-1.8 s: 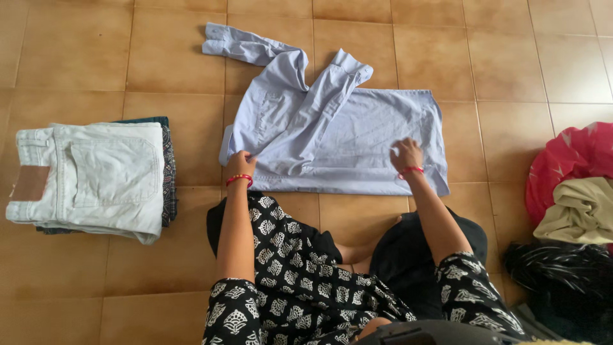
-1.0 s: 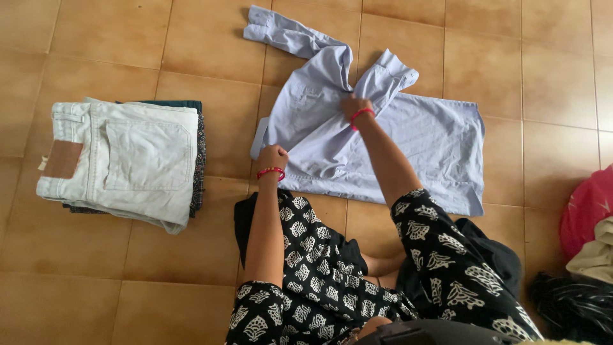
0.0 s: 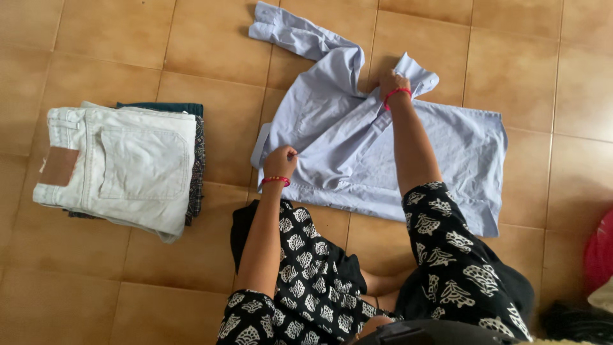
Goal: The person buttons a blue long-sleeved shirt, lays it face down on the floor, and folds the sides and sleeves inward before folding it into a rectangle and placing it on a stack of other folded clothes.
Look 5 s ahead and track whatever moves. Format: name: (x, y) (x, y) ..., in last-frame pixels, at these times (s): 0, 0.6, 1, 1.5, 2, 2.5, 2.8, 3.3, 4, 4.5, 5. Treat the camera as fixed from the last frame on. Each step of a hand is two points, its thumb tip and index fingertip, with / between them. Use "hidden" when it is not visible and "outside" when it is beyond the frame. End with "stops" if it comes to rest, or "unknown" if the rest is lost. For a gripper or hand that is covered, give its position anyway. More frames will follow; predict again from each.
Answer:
light blue long-sleeved shirt: (374, 153) (378, 149) (383, 144) (390, 153) (385, 146) (387, 147) (389, 148) (391, 148) (386, 150) stops
left hand: (296, 156)/(293, 154) (291, 166)/(288, 165) (288, 172)/(286, 171) (291, 172)/(289, 172) (293, 181)/(293, 179) (288, 177)/(290, 170) (299, 173)/(296, 162) (305, 173)/(301, 168) (300, 169)/(300, 165) (288, 166)/(285, 162) (289, 166)/(288, 165)
right hand: (385, 86)/(383, 79) (463, 171)/(467, 166) (452, 194)/(463, 184) (481, 186)/(479, 175) (462, 194)/(458, 188) (462, 198)/(461, 193) (458, 204)/(457, 193) (459, 204)/(456, 195) (465, 201)/(463, 187) (476, 202)/(470, 187) (479, 205)/(470, 188)

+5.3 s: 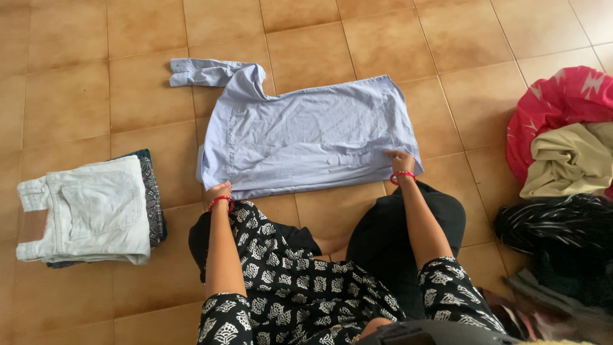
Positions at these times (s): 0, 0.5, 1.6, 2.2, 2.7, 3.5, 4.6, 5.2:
left hand: (232, 184)/(231, 180) (227, 186)/(224, 180) (270, 154)/(262, 148) (316, 188)/(307, 166) (336, 205)/(331, 177) (286, 203)/(258, 188) (249, 178)/(236, 178) (329, 177)/(334, 172)
right hand: (396, 157)/(386, 148) (395, 157)/(391, 150) (399, 138)/(405, 135) (402, 145)/(408, 138) (365, 162)/(363, 161) (405, 168)/(406, 167) (379, 152)/(391, 143) (329, 136)/(317, 127)

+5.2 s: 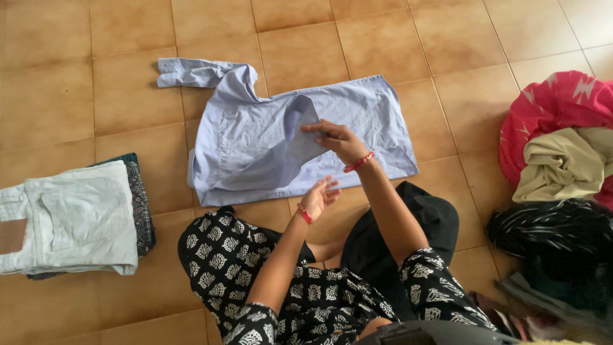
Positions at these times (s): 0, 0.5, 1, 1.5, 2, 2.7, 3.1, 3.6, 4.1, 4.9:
left hand: (322, 182)/(327, 176) (267, 168)/(263, 159) (271, 180)/(264, 166) (279, 185)/(266, 168) (252, 169)/(253, 164) (225, 188)/(233, 179) (229, 187)/(217, 189) (242, 173)/(228, 175) (236, 163)/(233, 164) (240, 176)/(239, 168)
right hand: (322, 144)/(310, 134) (359, 151)/(353, 140) (356, 157)/(353, 144) (366, 154)/(364, 139) (370, 155)/(370, 140) (362, 145)/(361, 131) (359, 156)/(358, 138) (361, 162)/(358, 144) (359, 163)/(357, 145) (366, 166)/(362, 151)

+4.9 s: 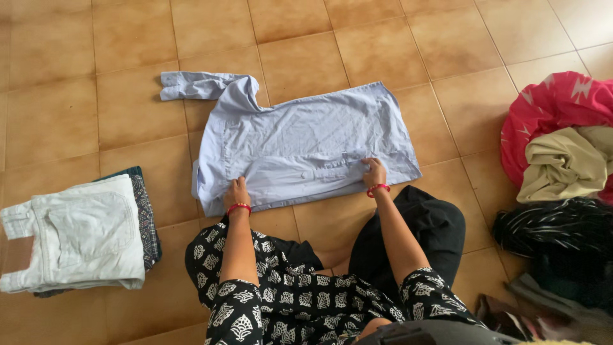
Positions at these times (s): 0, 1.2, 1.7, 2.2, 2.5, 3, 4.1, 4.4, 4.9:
light blue long-sleeved shirt: (301, 146) (300, 146) (297, 150) (303, 151) (303, 154) (307, 161) (306, 161) (304, 161) (305, 166)
left hand: (242, 184)/(241, 176) (273, 179)/(253, 166) (264, 192)/(248, 177) (254, 213)/(257, 200) (254, 213)/(257, 208) (263, 179)/(261, 176) (237, 145)/(223, 132) (237, 144)/(223, 131) (228, 139)/(208, 130)
right hand: (367, 170)/(362, 155) (330, 175)/(345, 156) (338, 176)/(352, 153) (355, 192)/(348, 184) (355, 191)/(350, 189) (343, 165)/(341, 156) (387, 99)/(397, 96) (394, 97)/(398, 97) (383, 109)/(374, 94)

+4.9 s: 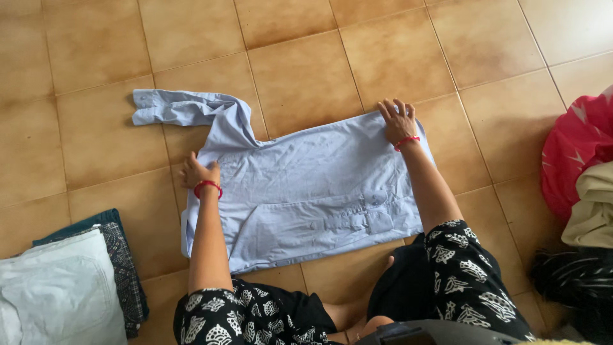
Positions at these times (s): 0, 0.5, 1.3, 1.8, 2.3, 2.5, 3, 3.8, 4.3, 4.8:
light blue long-sleeved shirt: (305, 190) (303, 193) (303, 207) stops
left hand: (216, 162)/(191, 152) (207, 165)/(199, 163) (204, 205)/(197, 200) (209, 214)/(200, 203) (208, 217)/(201, 208) stops
right hand: (392, 121)/(381, 104) (396, 128)/(396, 124) (403, 170)/(390, 157) (397, 152)/(399, 145) (403, 132)/(405, 139) (409, 133)/(407, 139) (417, 135)/(414, 131) (411, 131)/(411, 127) (425, 128)/(421, 127) (421, 129)/(427, 140)

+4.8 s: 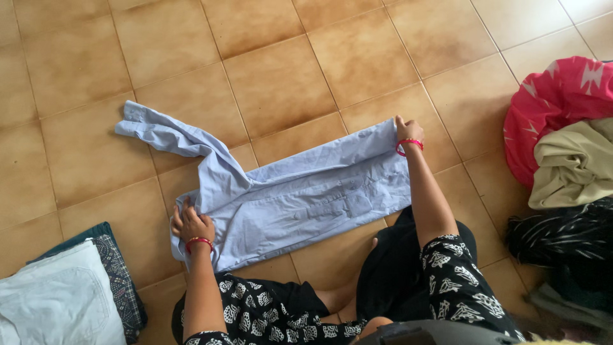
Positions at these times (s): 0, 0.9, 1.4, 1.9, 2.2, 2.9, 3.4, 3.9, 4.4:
left hand: (202, 214)/(194, 206) (202, 213)/(193, 205) (202, 213)/(193, 205) (202, 213)/(194, 205) (203, 214)/(196, 206) (198, 208)/(194, 201) (195, 201)/(187, 195) (202, 204)/(200, 198) (207, 200)/(195, 195)
right hand: (396, 115)/(403, 125) (395, 115)/(400, 102) (392, 132)/(391, 121) (324, 160)/(328, 137) (375, 138)/(393, 118) (299, 174)/(299, 151) (261, 152)/(264, 150) (241, 149)/(238, 145) (287, 185)/(287, 184)

